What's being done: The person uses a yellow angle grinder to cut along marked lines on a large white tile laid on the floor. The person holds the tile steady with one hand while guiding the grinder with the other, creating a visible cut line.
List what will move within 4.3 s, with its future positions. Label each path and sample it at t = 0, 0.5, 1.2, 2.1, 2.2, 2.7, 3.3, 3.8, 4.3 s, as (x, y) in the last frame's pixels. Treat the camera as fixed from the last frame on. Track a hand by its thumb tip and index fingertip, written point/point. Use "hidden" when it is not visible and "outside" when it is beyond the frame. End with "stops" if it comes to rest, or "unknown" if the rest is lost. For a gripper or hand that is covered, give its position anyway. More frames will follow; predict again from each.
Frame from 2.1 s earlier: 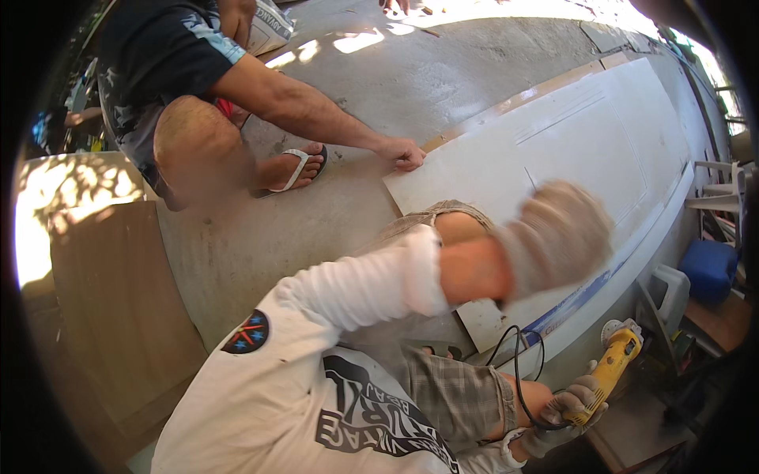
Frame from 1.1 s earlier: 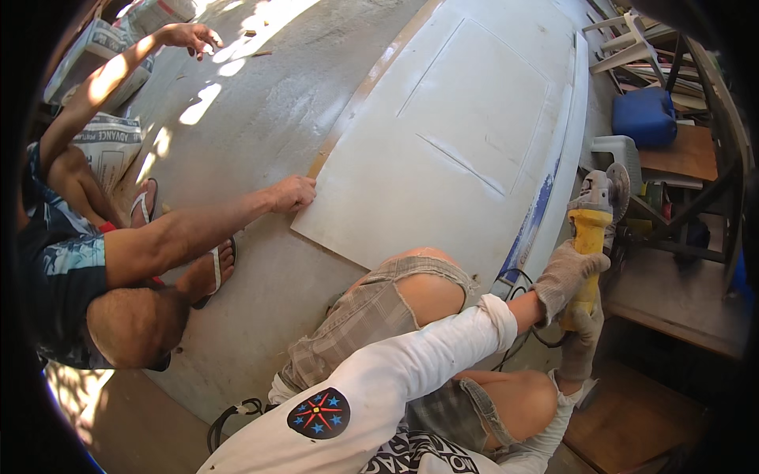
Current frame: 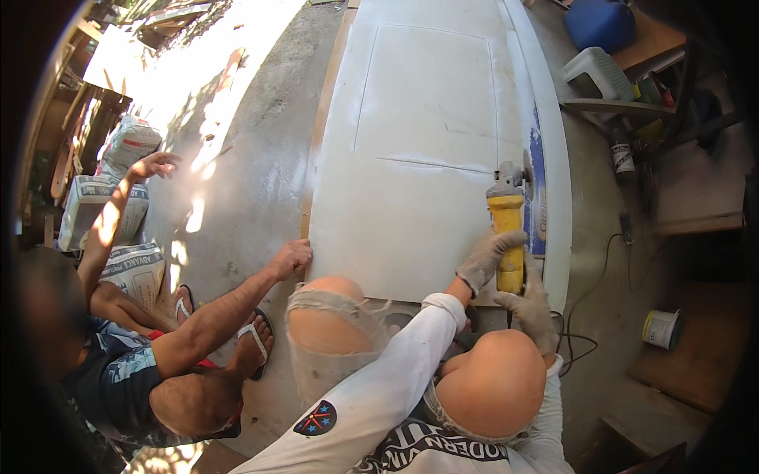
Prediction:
yellow angle grinder: (508, 220) (433, 237) (452, 235) (480, 222) (487, 229) (512, 266) (471, 213) (507, 254) (497, 250)
left hand: (522, 236)/(520, 230) (447, 252)/(450, 242) (424, 215)/(461, 226) (453, 203)/(488, 213) (463, 208)/(498, 219) (499, 245)/(524, 258) (451, 195)/(484, 204) (490, 233)/(517, 245) (480, 233)/(508, 241)
right hand: (495, 299)/(520, 253) (433, 294)/(462, 259) (442, 288)/(465, 261) (467, 271)/(473, 252) (471, 282)/(478, 262) (477, 315)/(501, 294) (459, 260)/(473, 245) (484, 301)/(501, 282) (480, 299)/(495, 281)

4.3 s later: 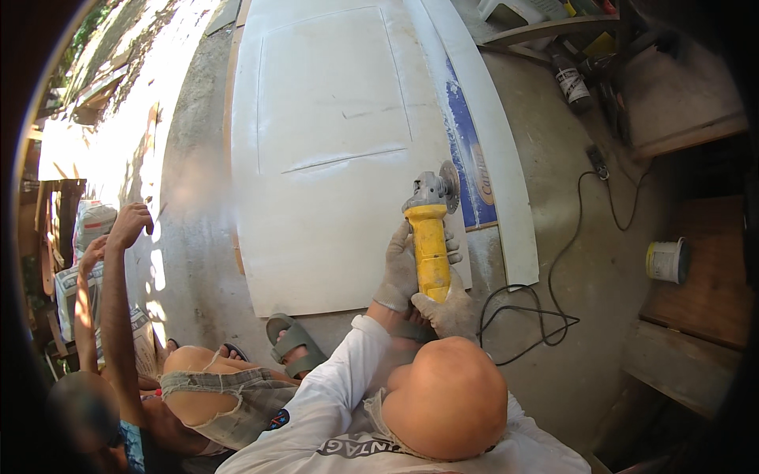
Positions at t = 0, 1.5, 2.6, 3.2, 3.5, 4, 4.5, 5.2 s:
yellow angle grinder: (429, 235) (394, 161) stops
left hand: (403, 221)/(442, 219) (380, 146)/(399, 159) (389, 154)/(403, 164) stops
right hand: (417, 296)/(438, 268) (387, 218)/(412, 192) (385, 218)/(409, 195) stops

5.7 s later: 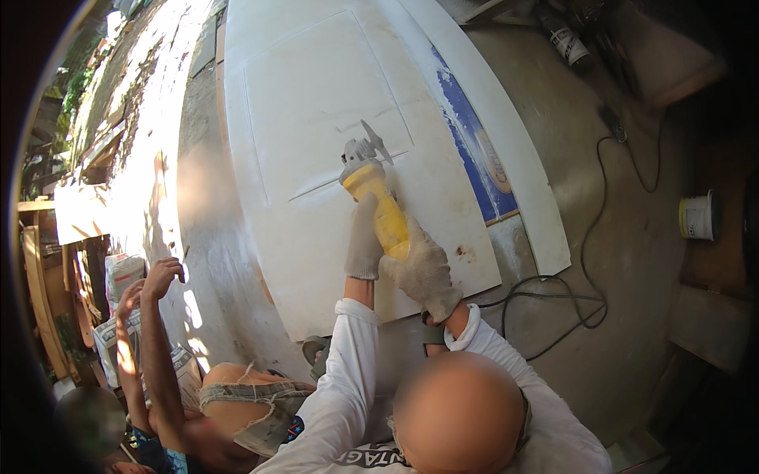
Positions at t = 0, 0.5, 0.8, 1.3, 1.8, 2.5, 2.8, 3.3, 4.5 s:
yellow angle grinder: (375, 198) (391, 234) (395, 228) (424, 242) (452, 249) (456, 248) (412, 186) (401, 177) (398, 170)
left hand: (369, 195)/(383, 190) (388, 232)/(403, 229) (392, 225)/(407, 223) (428, 245)/(433, 241) (457, 251)/(461, 246) (456, 247)/(467, 242) (406, 179)/(423, 183) (394, 171)/(411, 177) (392, 163)/(406, 170)
right hand: (386, 260)/(410, 212) (405, 294)/(419, 253) (409, 291)/(423, 249) (432, 309)/(446, 270) (444, 312)/(464, 284) (449, 311)/(469, 272) (415, 250)/(437, 206) (402, 237)/(426, 196) (394, 225)/(414, 200)

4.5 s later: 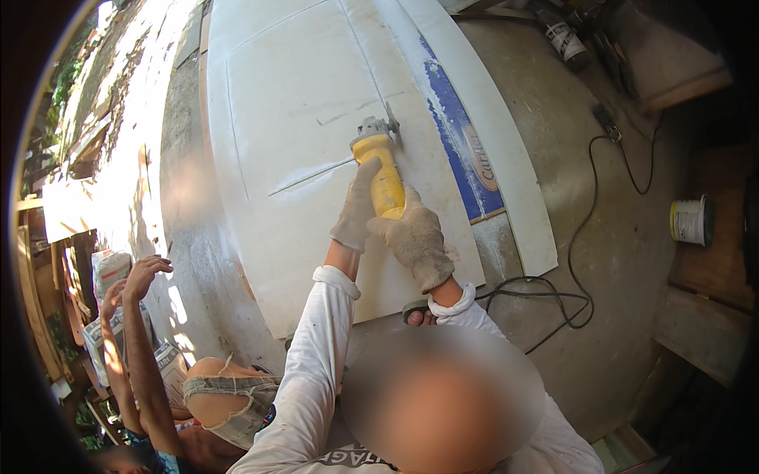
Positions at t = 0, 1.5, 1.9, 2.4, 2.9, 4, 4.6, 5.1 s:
yellow angle grinder: (379, 165) (373, 209) (429, 239) (430, 230) (431, 237) (382, 172) (386, 180) (521, 210)
left hand: (373, 158)/(389, 164) (368, 206)/(387, 204) (430, 240)/(443, 239) (434, 235)/(447, 232) (436, 236)/(449, 215) (377, 165)/(393, 169) (381, 173)/(396, 176) (402, 178)/(399, 161)
right hand: (374, 222)/(396, 196) (381, 271)/(403, 223) (420, 306)/(441, 268) (420, 301)/(443, 255) (396, 290)/(400, 238) (377, 234)/(403, 189) (383, 241)/(410, 194) (506, 266)/(528, 231)

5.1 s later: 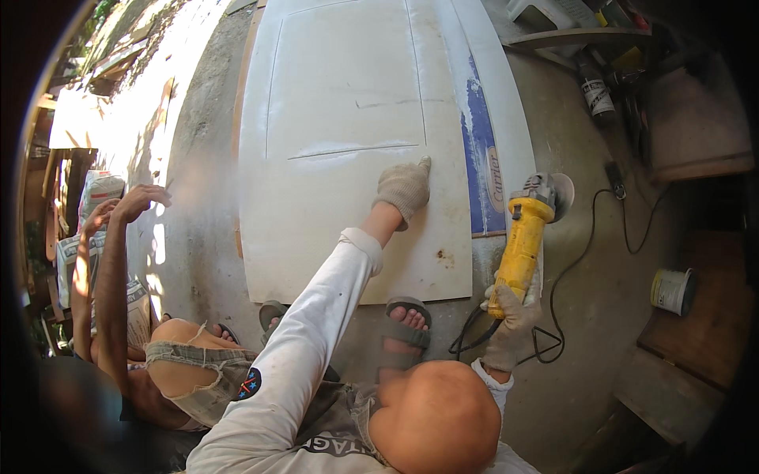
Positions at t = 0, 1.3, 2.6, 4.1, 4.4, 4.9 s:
yellow angle grinder: (525, 237) (526, 243) (429, 181) (405, 160) stops
left hand: (419, 181)/(419, 164) (426, 179)/(423, 162) (428, 168)/(436, 178) (405, 146)/(413, 157) stops
right hand: (500, 285)/(526, 259) (499, 298)/(527, 270) (416, 243)/(444, 205) (388, 208)/(420, 180) stops

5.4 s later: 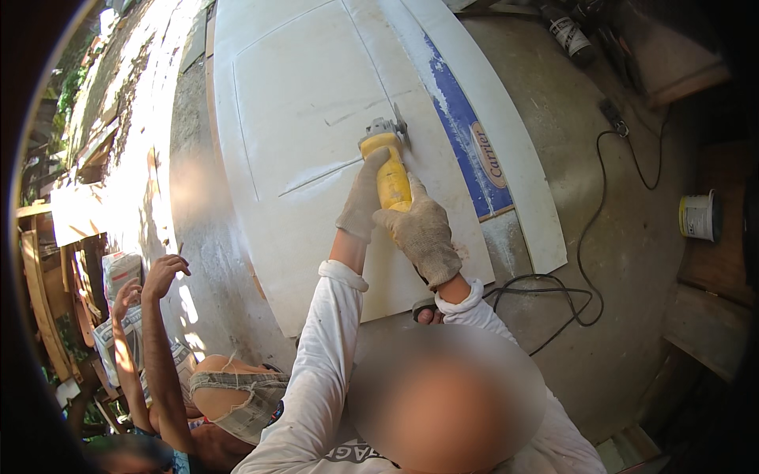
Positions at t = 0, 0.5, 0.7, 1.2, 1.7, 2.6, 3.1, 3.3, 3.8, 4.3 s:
yellow angle grinder: (387, 162) (384, 156) (388, 155) (386, 160) (387, 162) (358, 176) (361, 200) (396, 218) (457, 244) (464, 239)
left hand: (381, 149)/(396, 155) (373, 144)/(391, 151) (372, 139)/(395, 147) (374, 146)/(395, 155) (376, 148)/(395, 156) (338, 164)/(370, 165) (349, 192)/(377, 195) (390, 211)/(410, 211) (461, 239)/(472, 243) (467, 232)/(479, 232)
right hand: (377, 215)/(407, 178) (378, 221)/(408, 178) (386, 215)/(413, 169) (381, 217)/(410, 171) (382, 214)/(410, 175) (366, 240)/(392, 183) (378, 263)/(393, 203) (406, 284)/(427, 231) (451, 308)/(476, 266) (460, 306)/(497, 256)

